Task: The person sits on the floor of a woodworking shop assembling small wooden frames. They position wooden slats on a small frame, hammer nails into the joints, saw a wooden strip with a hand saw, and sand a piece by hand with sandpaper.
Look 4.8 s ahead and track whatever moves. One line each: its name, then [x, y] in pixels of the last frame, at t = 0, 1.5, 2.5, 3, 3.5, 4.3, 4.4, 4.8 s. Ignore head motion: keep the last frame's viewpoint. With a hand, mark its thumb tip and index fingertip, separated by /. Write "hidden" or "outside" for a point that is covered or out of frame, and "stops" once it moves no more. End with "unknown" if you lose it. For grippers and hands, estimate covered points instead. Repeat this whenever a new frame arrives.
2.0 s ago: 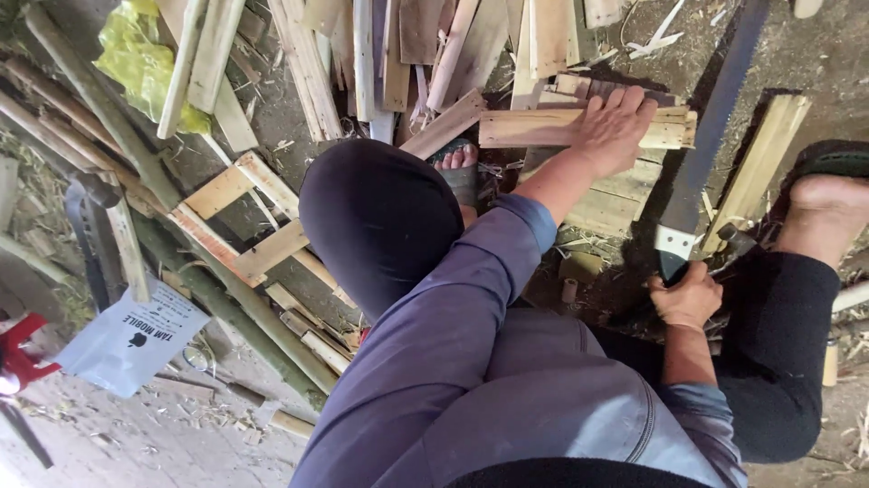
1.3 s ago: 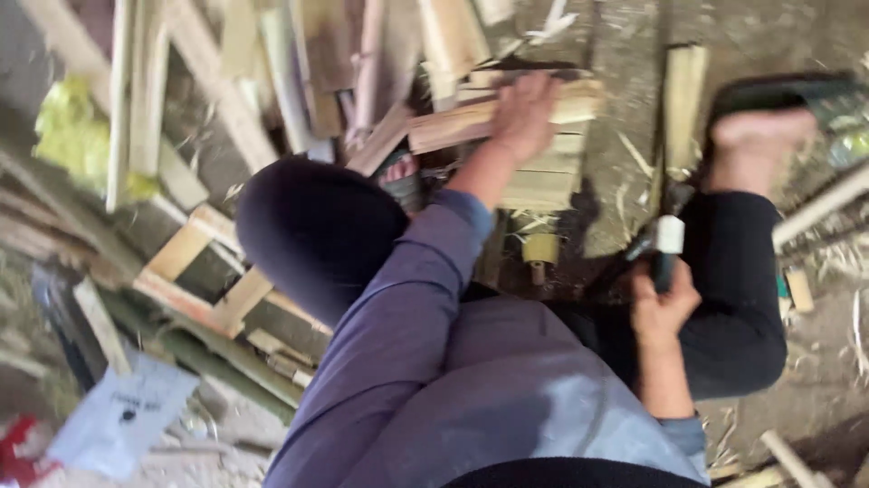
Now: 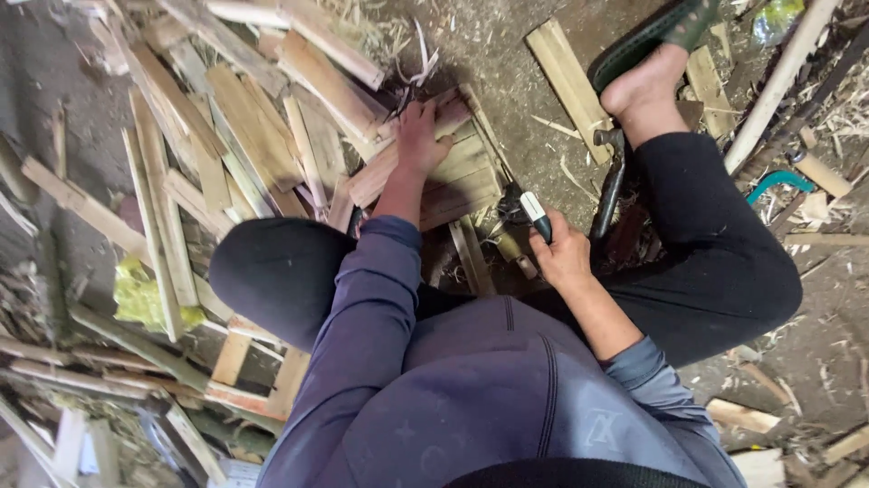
hand saw: [500, 160] [472, 119] [483, 155] [478, 159] [484, 145] [510, 117] [510, 116] [502, 116]
pale wooden slat: [407, 153] [385, 157] [386, 158] [390, 159] [391, 160] [394, 153] stops
pinkish wooden slat: [399, 149] [376, 156] [379, 158] [383, 160] [384, 159] [388, 153] stops
left hand: [451, 140]/[434, 110] [424, 103]/[420, 115] [426, 104]/[426, 111] [430, 106]/[431, 115] [431, 107]/[430, 109] [429, 98]/[428, 109] [429, 98]/[428, 108] [454, 117]/[437, 109]
right hand: [530, 233]/[540, 210] [501, 231]/[510, 212] [536, 261]/[547, 237] [532, 255]/[542, 237] [541, 256]/[556, 236] [569, 230]/[568, 230] [571, 226]/[569, 225] [543, 206]/[545, 206]

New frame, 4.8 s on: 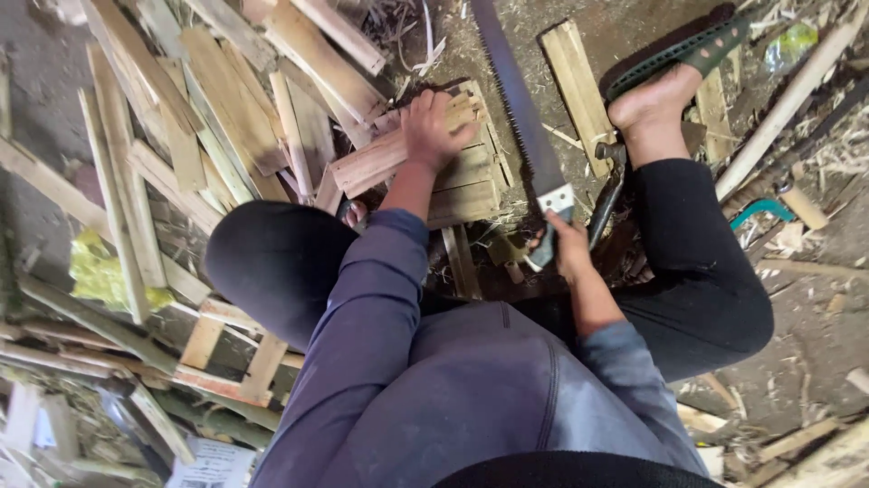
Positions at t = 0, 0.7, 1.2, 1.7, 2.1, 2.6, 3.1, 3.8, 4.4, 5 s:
hand saw: [525, 125] [584, 158] [584, 158] [584, 158] [584, 158] [584, 158] [556, 126] [553, 134] [503, 175] [462, 153]
pale wooden slat: [405, 146] [480, 174] [489, 232] [477, 211] [497, 211] [450, 164] [406, 147] [417, 150] [412, 145] [409, 154]
pinkish wooden slat: [395, 141] [476, 177] [487, 243] [459, 219] [485, 228] [448, 161] [394, 145] [369, 124] stops
left hand: [470, 115]/[452, 104] [498, 200]/[498, 153] [495, 263]/[504, 211] [484, 234]/[476, 190] [510, 235]/[506, 210] [477, 163]/[448, 125] [461, 148]/[440, 113] [461, 141]/[448, 107] [462, 104]/[445, 108] [464, 110]/[454, 113]
right hand: [550, 214]/[551, 212] [549, 176]/[545, 165] [526, 219]/[533, 212] [508, 202]/[517, 188] [531, 186]/[531, 186] [551, 187]/[555, 187] [540, 199]/[564, 192] [548, 208]/[566, 199] [541, 249]/[558, 229] [531, 252]/[547, 232]

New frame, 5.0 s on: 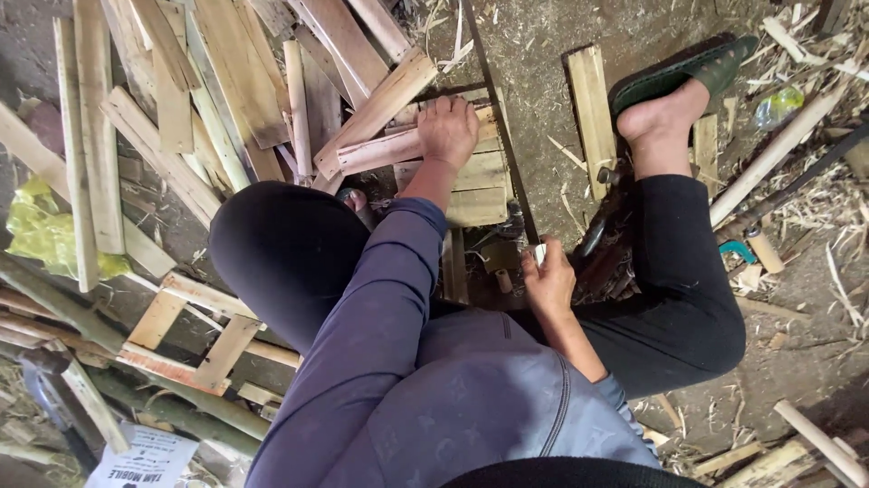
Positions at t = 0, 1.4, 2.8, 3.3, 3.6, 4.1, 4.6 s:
hand saw: [505, 142] [559, 120] [600, 104] [587, 138] [581, 97] [609, 99] [581, 120]
pale wooden slat: [411, 144] [407, 141] [402, 140] [393, 137] [393, 137] [395, 138] [389, 145]
left hand: [473, 108]/[462, 110] [479, 96]/[463, 103] [458, 93]/[453, 100] [451, 93]/[450, 100] [459, 91]/[449, 95] [454, 86]/[446, 102] [445, 93]/[441, 110]
right hand: [523, 256]/[540, 239] [511, 243]/[529, 219] [505, 215]/[522, 183] [505, 252]/[519, 236] [495, 192]/[512, 166] [506, 206]/[522, 179] [506, 236]/[516, 210]

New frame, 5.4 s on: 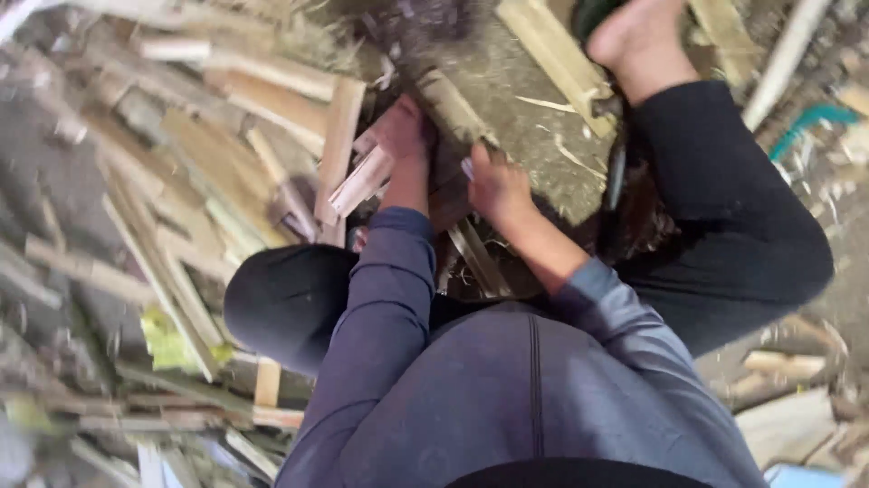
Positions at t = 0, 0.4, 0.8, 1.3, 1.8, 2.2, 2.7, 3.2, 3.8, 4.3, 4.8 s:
hand saw: [434, 108] [431, 108] [435, 108] [431, 101] [437, 117] [430, 105] [422, 107] [473, 136] [471, 140] [454, 127] [452, 131]
pale wooden slat: [375, 168] [376, 163] [376, 162] [374, 161] [368, 160] [362, 160] [370, 167] [372, 147] [375, 158] [379, 159] [370, 155]
left hand: [406, 102]/[406, 115] [413, 98]/[415, 113] [415, 94]/[414, 100] [411, 92]/[409, 102] [402, 89]/[403, 103] [402, 89]/[400, 95] [407, 94]/[402, 104] [410, 85]/[412, 100] [410, 86]/[409, 94] [421, 96]/[428, 103] [408, 89]/[422, 104]
right hand: [474, 183]/[481, 153] [476, 183]/[484, 157] [480, 189]/[487, 151] [477, 179]/[481, 156] [481, 186]/[487, 166] [474, 185]/[483, 167] [468, 176]/[477, 166] [517, 211]/[526, 198] [521, 208]/[527, 193] [514, 216]/[519, 183] [507, 217]/[514, 181]

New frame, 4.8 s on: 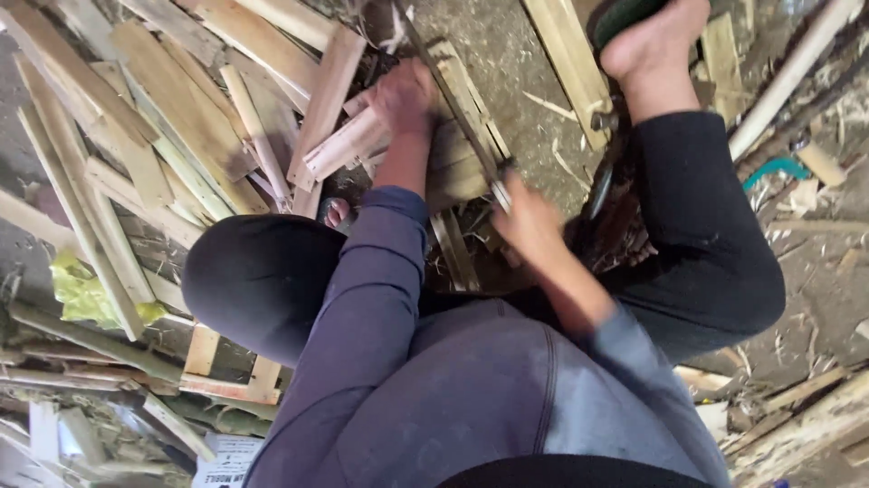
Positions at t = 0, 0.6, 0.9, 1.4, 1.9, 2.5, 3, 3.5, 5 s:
hand saw: [455, 115] [440, 84] [457, 122] [453, 114] [438, 87] [444, 97] [447, 91] [456, 66] [511, 283]
pale wooden slat: [364, 133] [363, 128] [360, 131] [368, 134] [364, 133] [365, 136] [371, 136] [376, 147] [210, 97]
left hand: [410, 65]/[423, 84] [410, 63]/[408, 76] [410, 63]/[412, 70] [417, 65]/[415, 78] [410, 65]/[409, 79] [411, 70]/[410, 91] [432, 68]/[424, 83] [449, 128]/[431, 82] [395, 76]/outside
right hand: [503, 210]/[514, 174] [484, 177]/[489, 145] [502, 212]/[514, 188] [494, 199]/[504, 156] [480, 177]/[486, 148] [480, 182]/[489, 168] [486, 190]/[498, 168] [502, 193]/[518, 180] outside

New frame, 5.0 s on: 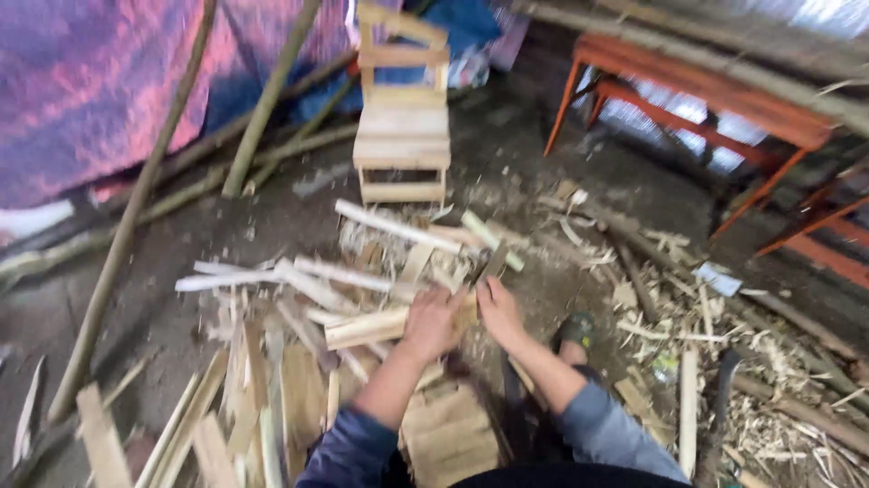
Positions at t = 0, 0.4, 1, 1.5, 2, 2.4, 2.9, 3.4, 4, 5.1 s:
pale wooden slat: [396, 323] [393, 339] [398, 329] [391, 350] [433, 316] [435, 322] [434, 336] [438, 341] [441, 347] [440, 358]
left hand: [461, 324]/[464, 291] [446, 331]/[434, 298] [441, 320]/[438, 291] [442, 332]/[434, 301] [451, 327]/[449, 300] [449, 315]/[454, 298] [442, 300]/[451, 336] [446, 309]/[468, 331] [457, 310]/[468, 334] [457, 349]/[467, 350]
right hand: [479, 284]/[483, 279] [456, 280]/[450, 284] [460, 307]/[461, 300] [471, 321]/[466, 309] [462, 303]/[454, 282] [458, 306]/[465, 303] [467, 299]/[465, 315] [464, 296]/[460, 289] [458, 296]/[461, 291] [537, 358]/[540, 354]

